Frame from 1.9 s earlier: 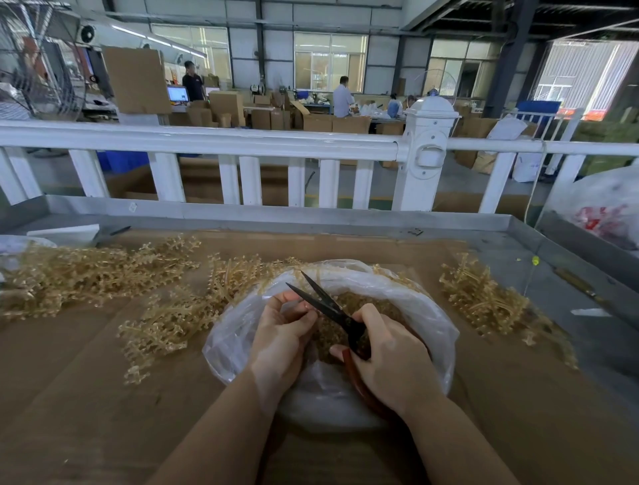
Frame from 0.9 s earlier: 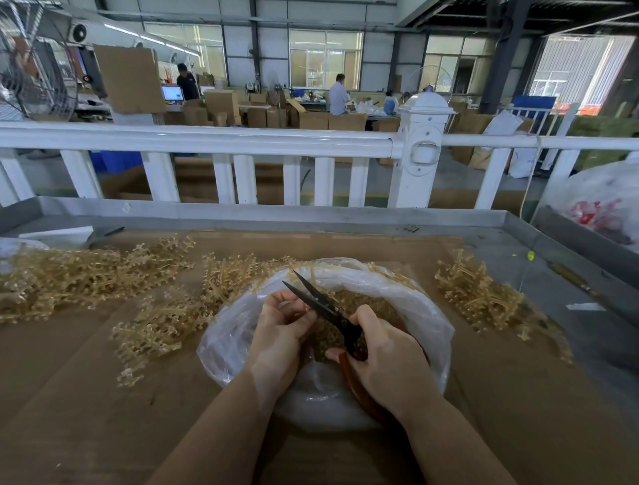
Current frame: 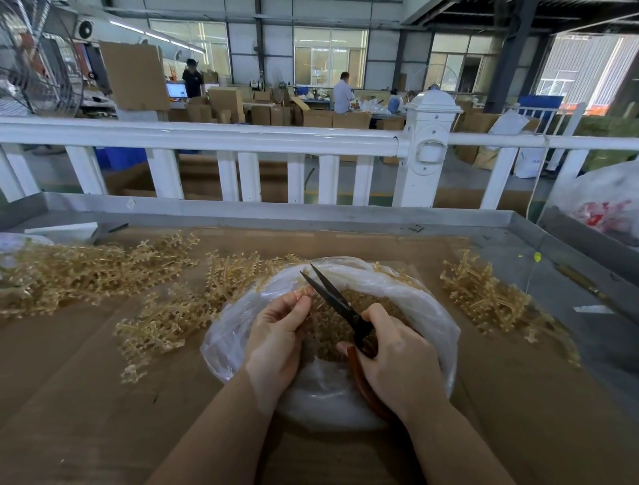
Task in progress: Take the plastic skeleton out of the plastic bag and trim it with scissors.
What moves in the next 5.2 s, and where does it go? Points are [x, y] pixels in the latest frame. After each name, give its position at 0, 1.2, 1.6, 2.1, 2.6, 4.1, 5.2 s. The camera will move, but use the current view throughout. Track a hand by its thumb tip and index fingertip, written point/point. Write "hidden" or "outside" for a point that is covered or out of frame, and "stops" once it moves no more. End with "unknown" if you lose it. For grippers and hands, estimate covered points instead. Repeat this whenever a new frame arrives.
golden plastic branch skeleton: [310, 305] [315, 318] [316, 317] [313, 314] [313, 314] [320, 317] [314, 315]
left hand: [310, 302]/[314, 292] [309, 306]/[312, 299] [310, 307]/[314, 298] [303, 302]/[301, 295] [305, 302]/[304, 296] [316, 307]/[316, 301] [304, 302]/[294, 295]

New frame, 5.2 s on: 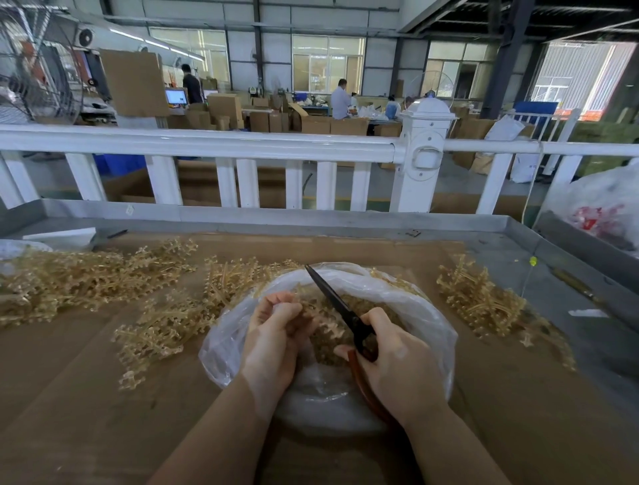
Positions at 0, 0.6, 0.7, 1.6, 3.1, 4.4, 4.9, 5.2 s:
black scissors with red handles: [355, 324] [357, 319] [358, 319] [367, 311] [370, 312] [368, 303] [365, 313] [366, 311]
golden plastic branch skeleton: [312, 320] [328, 327] [329, 331] [301, 292] [313, 304] [294, 306] [298, 302] [298, 301]
left hand: [301, 307]/[291, 301] [325, 326]/[309, 290] [337, 332]/[327, 294] [300, 292]/[309, 287] [333, 332]/[331, 302] [315, 306]/[295, 301] [322, 296]/[295, 294] [323, 294]/[297, 291]
right hand: [333, 346]/[359, 328] [341, 339]/[359, 323] [341, 340]/[359, 320] [344, 331]/[367, 315] [356, 330]/[370, 314] [342, 319]/[365, 306] [345, 328]/[366, 309] [347, 330]/[368, 310]

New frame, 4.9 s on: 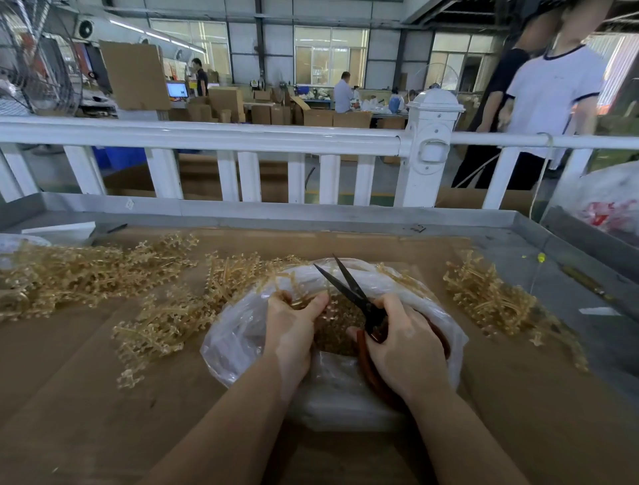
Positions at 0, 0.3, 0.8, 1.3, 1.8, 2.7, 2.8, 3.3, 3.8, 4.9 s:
black scissors with red handles: [370, 310] [372, 308] [370, 313] [367, 316] [357, 323] [356, 324] [356, 323] [356, 326] [357, 323] [351, 315]
golden plastic branch skeleton: [302, 299] [302, 297] [301, 305] [290, 297] [285, 290] [293, 292] [293, 292] [293, 293] [296, 293] [298, 290]
left hand: [326, 293]/[298, 290] [327, 291]/[301, 287] [330, 302]/[305, 297] [313, 297]/[291, 296] [303, 292]/[286, 293] [310, 294]/[290, 301] [310, 294]/[290, 301] [309, 291]/[287, 302] [312, 295]/[289, 300] [318, 298]/[301, 299]
right hand: [350, 326]/[372, 306] [352, 328]/[374, 308] [349, 333]/[372, 312] [346, 341]/[366, 317] [337, 348]/[355, 318] [332, 346]/[353, 320] [332, 346]/[354, 321] [332, 346]/[356, 322] [334, 344]/[355, 320] [329, 333]/[350, 314]

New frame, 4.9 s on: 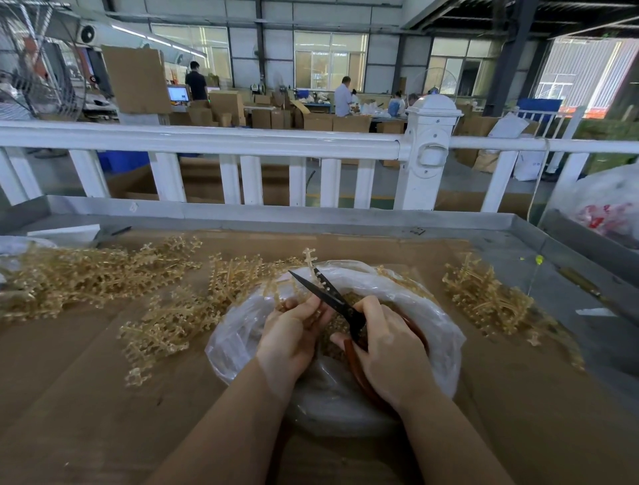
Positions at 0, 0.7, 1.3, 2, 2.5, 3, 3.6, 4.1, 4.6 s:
left hand: [320, 299]/[303, 300] [313, 300]/[297, 293] [317, 301]/[299, 296] [319, 299]/[299, 298] [320, 301]/[302, 301] [322, 299]/[299, 301] [322, 303]/[302, 303] [325, 304]/[303, 301] [317, 308]/[308, 288]

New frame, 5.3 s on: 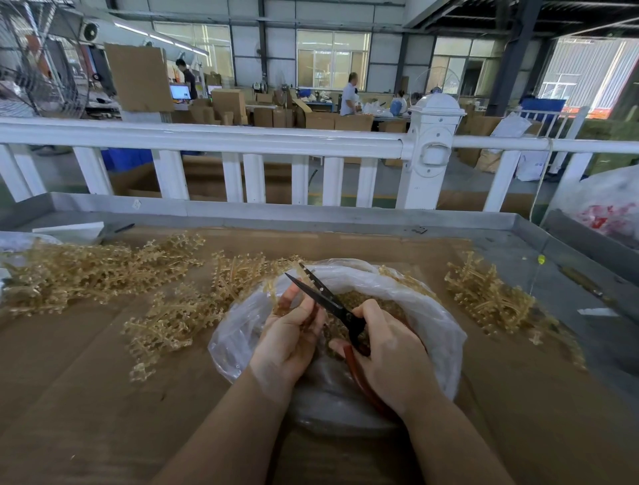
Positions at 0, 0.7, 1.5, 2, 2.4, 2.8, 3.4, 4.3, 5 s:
left hand: [315, 301]/[309, 279] [316, 300]/[308, 278] [319, 301]/[315, 292] [316, 302]/[312, 292] [315, 303]/[309, 295] [314, 300]/[313, 291] [313, 299]/[309, 294] [314, 301]/[313, 291] [316, 298]/[315, 288]

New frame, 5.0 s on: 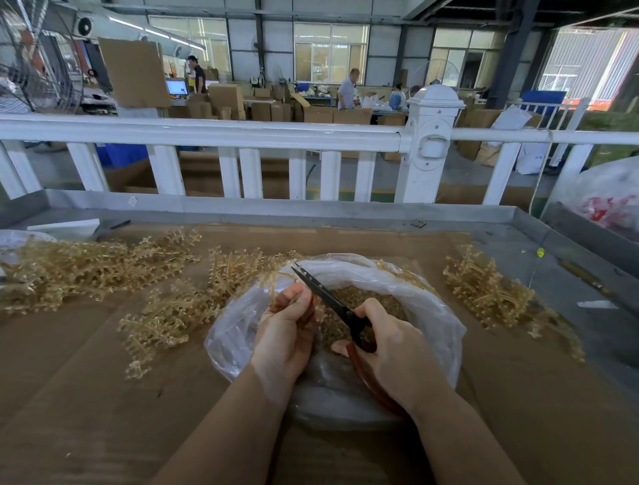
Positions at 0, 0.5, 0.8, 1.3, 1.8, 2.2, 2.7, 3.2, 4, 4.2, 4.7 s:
black scissors with red handles: [352, 320] [352, 317] [352, 316] [351, 319] [350, 318] [351, 318] [353, 315] [354, 316] [357, 315] [360, 313] [366, 305]
left hand: [313, 293]/[312, 283] [318, 292]/[316, 294] [320, 292]/[315, 295] [312, 291]/[314, 286] [312, 294]/[310, 294] [315, 291]/[314, 293] [324, 295]/[330, 295] [323, 296]/[326, 297] [329, 296]/[329, 299] [325, 293]/[322, 298] [323, 297]/[311, 278]
right hand: [331, 342]/[348, 317] [330, 339]/[347, 316] [332, 337]/[348, 314] [329, 339]/[348, 318] [326, 336]/[346, 317] [329, 335]/[349, 316] [334, 329]/[350, 310] [331, 333]/[350, 312] [339, 328]/[353, 313] [337, 330]/[357, 314] [342, 324]/[364, 307]

